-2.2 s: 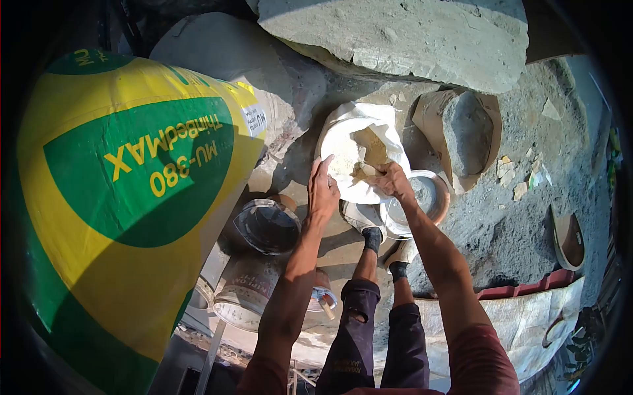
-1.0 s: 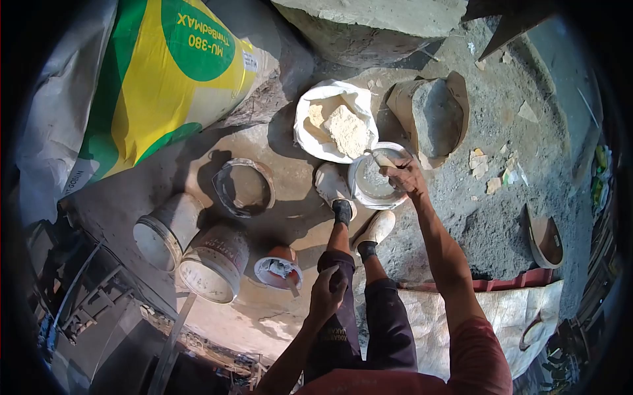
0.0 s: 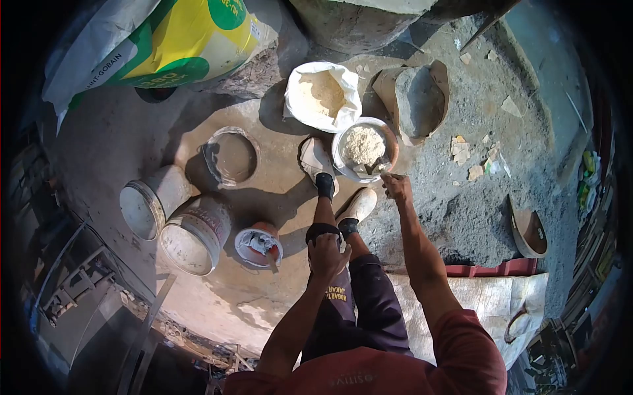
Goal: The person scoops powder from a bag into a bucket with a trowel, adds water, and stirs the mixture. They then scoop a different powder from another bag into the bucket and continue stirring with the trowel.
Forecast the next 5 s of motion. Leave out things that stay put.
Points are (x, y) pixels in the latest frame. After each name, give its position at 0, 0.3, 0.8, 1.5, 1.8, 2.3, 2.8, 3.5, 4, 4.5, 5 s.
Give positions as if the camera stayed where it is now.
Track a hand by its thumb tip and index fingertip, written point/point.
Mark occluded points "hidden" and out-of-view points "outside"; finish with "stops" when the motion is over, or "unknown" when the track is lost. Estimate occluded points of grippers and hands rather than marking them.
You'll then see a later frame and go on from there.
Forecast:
metal trowel with wooden handle: (376, 168) (382, 157) (371, 153) (432, 114) (432, 103) (428, 113) (429, 114) (420, 126) (417, 122) (406, 111) (408, 103)
left hand: (349, 243)/(336, 234) (348, 242)/(335, 234) (346, 239)/(332, 229) (328, 228)/(320, 214) (331, 206)/(319, 197) (354, 210)/(342, 202) (365, 205)/(349, 195) stops
right hand: (383, 172)/(383, 177) (387, 168)/(391, 171) (384, 177)/(382, 171) (426, 129)/(433, 125) (430, 117)/(432, 116) (424, 126)/(425, 126) (421, 129)/(421, 130) (414, 142)/(414, 139) (412, 134)/(414, 136) (405, 123)/(408, 122) (407, 115)/(411, 114)

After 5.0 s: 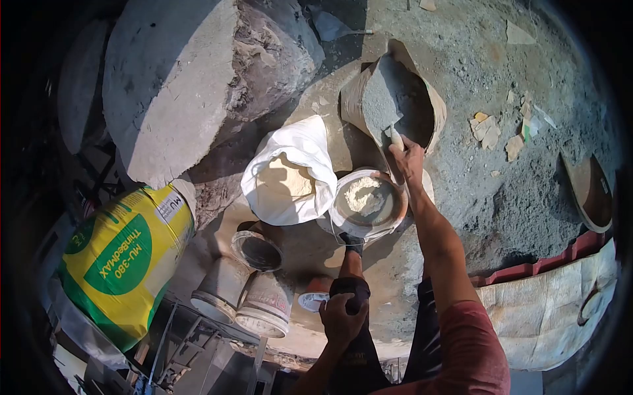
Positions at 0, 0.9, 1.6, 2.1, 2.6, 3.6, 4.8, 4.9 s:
metal trowel with wooden handle: (389, 122) (403, 117) (386, 215) (380, 222) (367, 229) (381, 220) (411, 130) (410, 132)
right hand: (393, 143)/(400, 133) (421, 158)/(420, 148) (410, 249)/(413, 235) (395, 242)/(400, 233) (391, 248)/(393, 238) (412, 260)/(404, 243) (417, 154)/(422, 153) (416, 155)/(421, 154)

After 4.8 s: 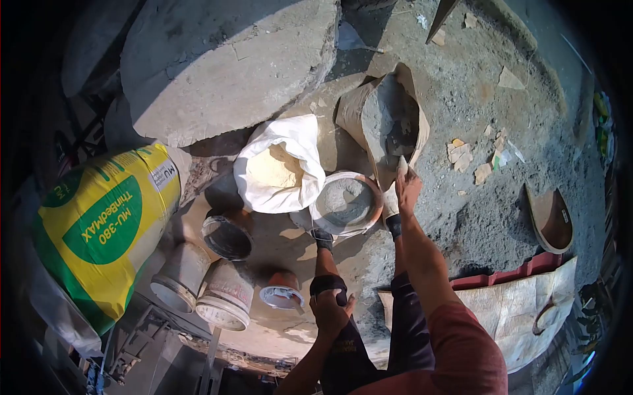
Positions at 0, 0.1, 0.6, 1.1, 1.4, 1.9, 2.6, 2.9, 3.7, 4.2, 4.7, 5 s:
metal trowel with wooden handle: (399, 144) (398, 145) (381, 133) (373, 129) (382, 126) (389, 160) (359, 231) (358, 231) (336, 232) (341, 247) (289, 166) (291, 161)
left hand: (352, 296)/(338, 288) (351, 295)/(337, 288) (350, 298)/(336, 291) (349, 298)/(336, 290) (349, 298)/(336, 291) (334, 298)/(321, 291) (324, 312)/(313, 304) (333, 316)/(322, 309) (342, 315)/(330, 311) (335, 316)/(327, 310) (332, 310)/(321, 299) (328, 311)/(318, 299)
right hand: (401, 165)/(404, 165) (400, 166)/(403, 166) (382, 147)/(386, 144) (379, 149)/(377, 146) (391, 155)/(388, 154) (406, 199)/(403, 200) (368, 245)/(369, 244) (365, 235)/(375, 240) (365, 250)/(360, 241) (367, 273)/(359, 256) (294, 186)/(300, 180) (300, 184)/(303, 175)

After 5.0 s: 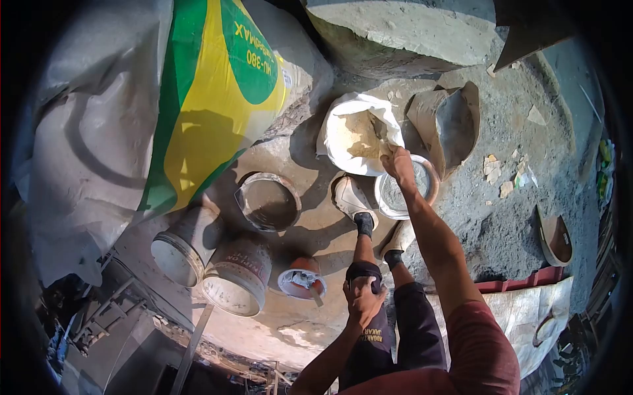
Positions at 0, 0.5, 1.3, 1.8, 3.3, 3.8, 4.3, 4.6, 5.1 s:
metal trowel with wooden handle: (379, 129) (374, 132) (353, 140) (365, 137) (431, 195) (421, 202) (412, 209) (428, 204) (465, 142)
left hand: (385, 288)/(372, 276) (382, 282)/(370, 272) (383, 285)/(373, 275) (389, 287)/(376, 279) (402, 290)/(390, 285) (401, 289)/(389, 284) (402, 289)/(391, 283) (403, 288)/(391, 282) (392, 285)/(381, 274)
right hand: (383, 152)/(386, 146) (375, 153)/(379, 144) (372, 157)/(368, 155) (393, 162)/(388, 159) (440, 210)/(437, 201) (441, 223)/(433, 209) (440, 230)/(431, 221) (448, 229)/(444, 216) (465, 163)/(464, 162)

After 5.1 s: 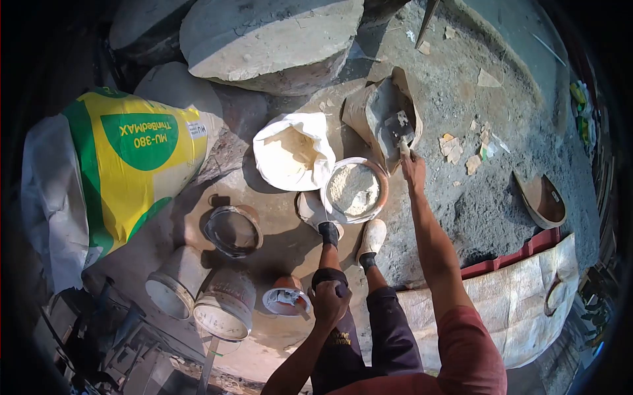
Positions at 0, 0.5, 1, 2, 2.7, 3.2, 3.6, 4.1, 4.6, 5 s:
metal trowel with wooden handle: (400, 129) (385, 118) (377, 120) (394, 133) (371, 204) (364, 197) (346, 214) (348, 224) (354, 201) (361, 197)
left hand: (349, 289)/(337, 281) (334, 283)/(323, 274) (334, 283)/(323, 274) (352, 289)/(339, 281) (366, 295)/(352, 290) (361, 295)/(346, 291) (361, 295)/(349, 292) (357, 294)/(346, 293) stops
right hand: (403, 150)/(406, 150) (386, 137)/(385, 137) (381, 135)/(382, 130) (410, 168)/(406, 166) (391, 216)/(390, 211) (382, 215)/(383, 207) (375, 232)/(363, 221) (374, 236)/(370, 229) (385, 219)/(379, 209) (368, 217)/(365, 210)

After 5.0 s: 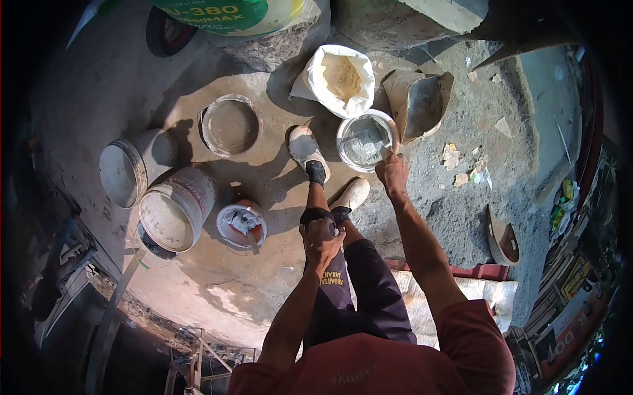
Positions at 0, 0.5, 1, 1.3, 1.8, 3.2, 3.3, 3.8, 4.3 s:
metal trowel with wooden handle: (389, 140) (376, 149) (371, 157) (382, 156) (422, 187) (474, 48) (476, 41) hidden hidden
left hand: (342, 227)/(329, 221) (341, 228)/(329, 221) (343, 229)/(331, 224) (343, 229)/(330, 221) (264, 265)/(257, 260) (190, 291)/(190, 283) (196, 290)/(197, 283) (210, 264)/(211, 257) (183, 268)/(191, 261)
right hand: (386, 160)/(386, 153) (399, 176)/(389, 161) (397, 187)/(389, 172) (398, 192)/(401, 178) (427, 222)/(421, 217) (456, 65)/(459, 66) (456, 61)/(460, 66) unknown

